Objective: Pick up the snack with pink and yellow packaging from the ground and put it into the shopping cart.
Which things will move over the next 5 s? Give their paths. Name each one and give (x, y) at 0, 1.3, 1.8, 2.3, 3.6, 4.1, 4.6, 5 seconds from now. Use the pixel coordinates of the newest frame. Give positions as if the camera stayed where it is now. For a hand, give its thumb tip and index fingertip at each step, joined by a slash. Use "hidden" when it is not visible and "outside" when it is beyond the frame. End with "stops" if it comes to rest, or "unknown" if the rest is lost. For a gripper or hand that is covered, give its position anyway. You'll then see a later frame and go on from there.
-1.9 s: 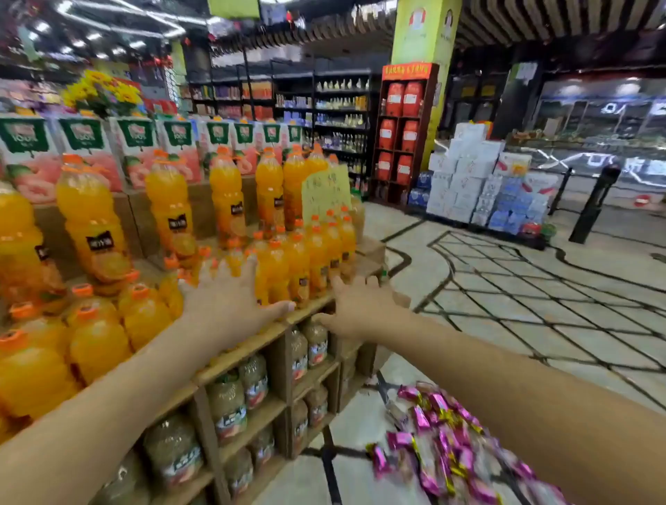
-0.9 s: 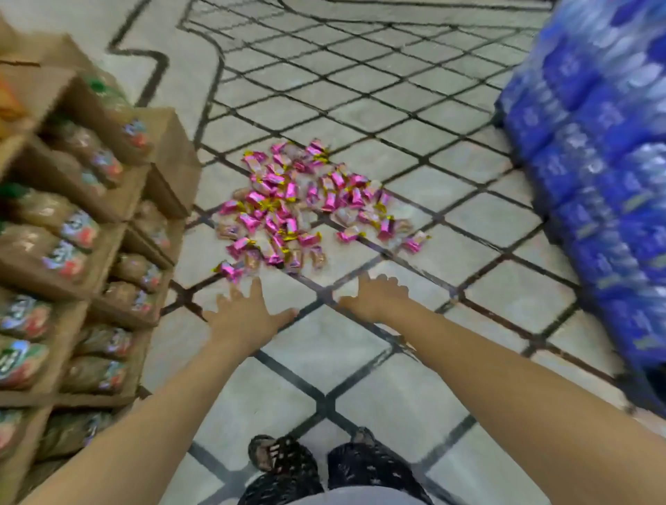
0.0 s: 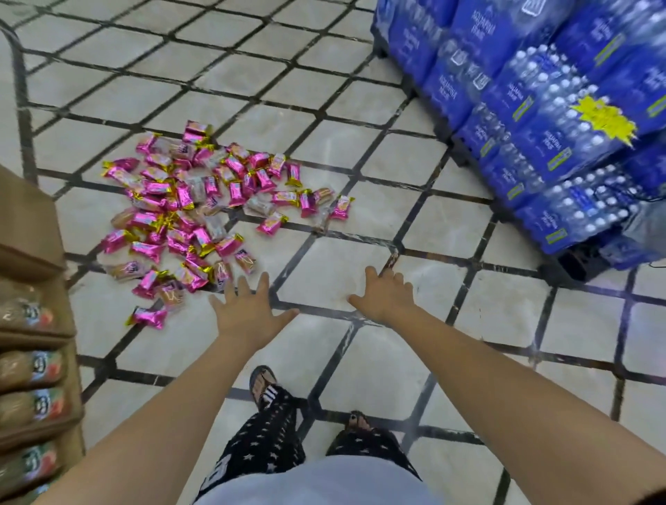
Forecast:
pink and yellow snack pack: (272, 223) (272, 223) (272, 223) (278, 213) (292, 138) (354, 240) (399, 463) outside
clear whitish snack pack: (321, 217) (321, 217) (321, 217) (325, 212) (348, 190) (363, 349) outside outside
left hand: (298, 304)/(264, 267) (278, 203)/(265, 191) (282, 231)/(275, 218) (282, 220)/(275, 202) (289, 153)/(296, 122) (331, 258)/(367, 234) (372, 474)/(431, 472) outside
right hand: (349, 294)/(370, 275) (318, 195)/(332, 191) (306, 223)/(322, 214) (313, 219)/(326, 203) (324, 176)/(365, 170) (342, 320)/(390, 351) outside outside

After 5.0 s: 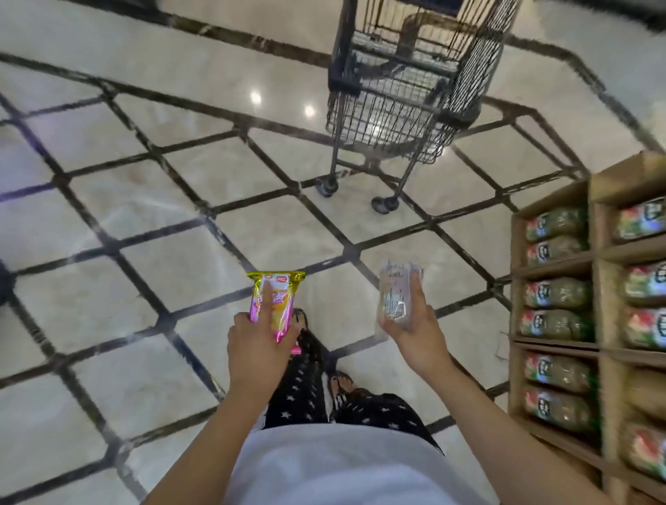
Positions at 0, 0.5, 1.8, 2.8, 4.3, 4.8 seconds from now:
pink and yellow snack pack: (275, 302) (292, 145) (392, 10) hidden hidden hidden
clear whitish snack pack: (398, 294) (402, 179) (414, 112) (414, 112) hidden hidden
left hand: (296, 319)/(259, 278) (312, 166)/(280, 115) (408, 36)/(399, 13) (430, 320)/(473, 316) outside outside
right hand: (376, 315)/(414, 266) (379, 177)/(432, 135) (440, 59)/(470, 68) (409, 393)/(419, 452) outside outside

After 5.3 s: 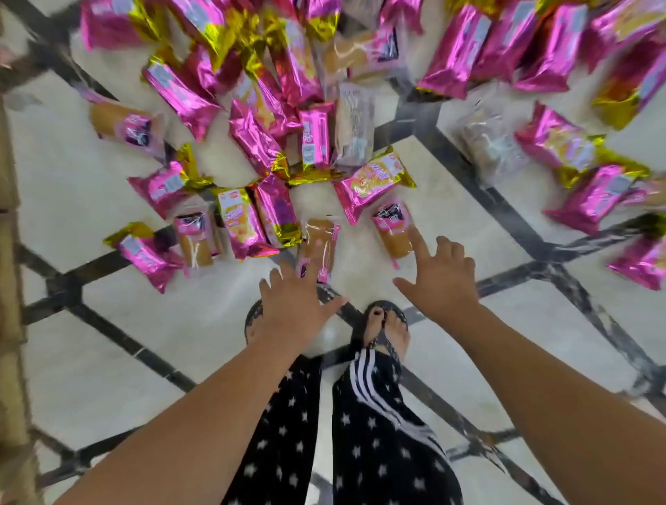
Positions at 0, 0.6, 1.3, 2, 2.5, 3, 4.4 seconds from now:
brown cake in clear and pink wrapper: (318, 248) (327, 256) hidden hidden hidden hidden outside
brown cake in clear and pink wrapper: (394, 229) (410, 243) hidden hidden hidden outside outside
left hand: (343, 293)/(313, 236) (341, 279)/(317, 228) unknown

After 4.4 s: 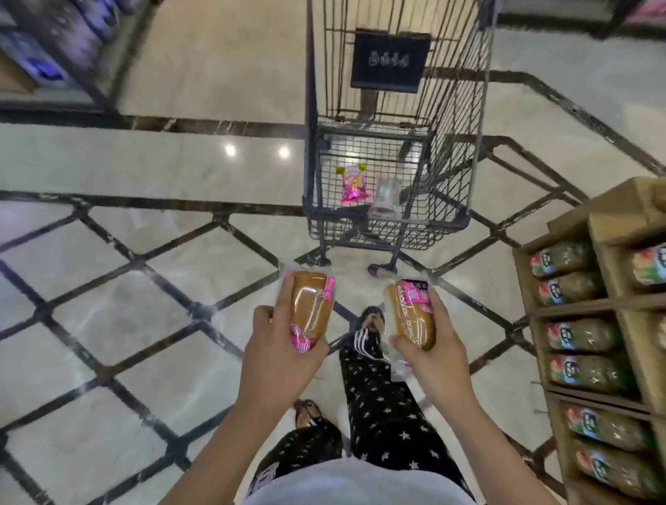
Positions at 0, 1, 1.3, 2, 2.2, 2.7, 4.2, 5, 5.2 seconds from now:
brown cake in clear and pink wrapper: (309, 307) (372, 169) (370, 179) (365, 201) (365, 201) hidden hidden hidden hidden
brown cake in clear and pink wrapper: (412, 312) (404, 209) (415, 219) (415, 219) (415, 219) hidden hidden hidden hidden
left hand: (324, 337)/(285, 270) (397, 154)/(364, 129) (420, 166)/(408, 131) (493, 264)/(530, 253) (490, 350)/(538, 349) outside outside outside outside
right hand: (391, 337)/(431, 282) (415, 174)/(441, 167) (433, 162)/(459, 147) (480, 330)/(522, 368) (470, 407)/(502, 458) outside outside outside outside

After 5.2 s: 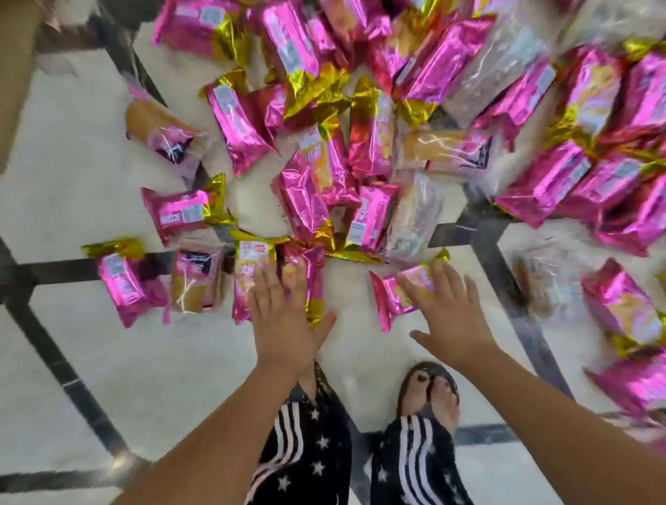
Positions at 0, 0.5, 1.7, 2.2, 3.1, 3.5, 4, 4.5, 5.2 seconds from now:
pink and yellow snack pack: (404, 289) (411, 311) hidden hidden hidden hidden hidden hidden hidden
left hand: (335, 306)/(293, 258) (316, 313)/(318, 260) unknown
right hand: (421, 355)/(411, 288) (413, 341)/(415, 291) unknown

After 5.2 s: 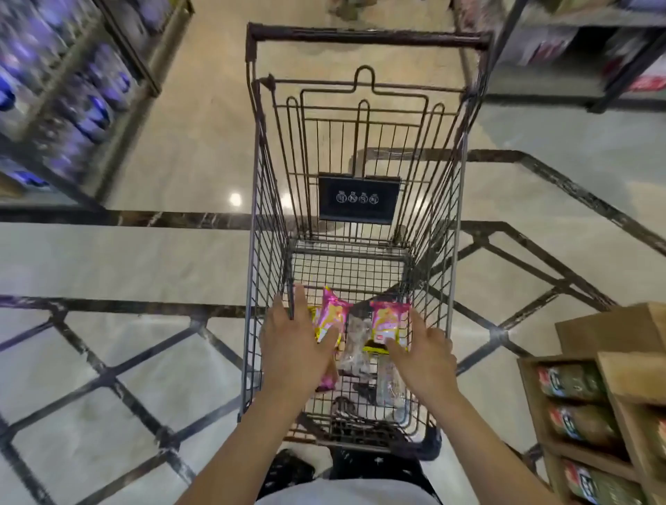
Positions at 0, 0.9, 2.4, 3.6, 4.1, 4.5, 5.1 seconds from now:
pink and yellow snack pack: (331, 317) (363, 324) hidden hidden hidden hidden hidden
pink and yellow snack pack: (386, 325) (350, 360) hidden hidden hidden hidden hidden
left hand: (337, 318)/(295, 278) outside/(340, 462) unknown
right hand: (389, 333)/(416, 306) outside unknown

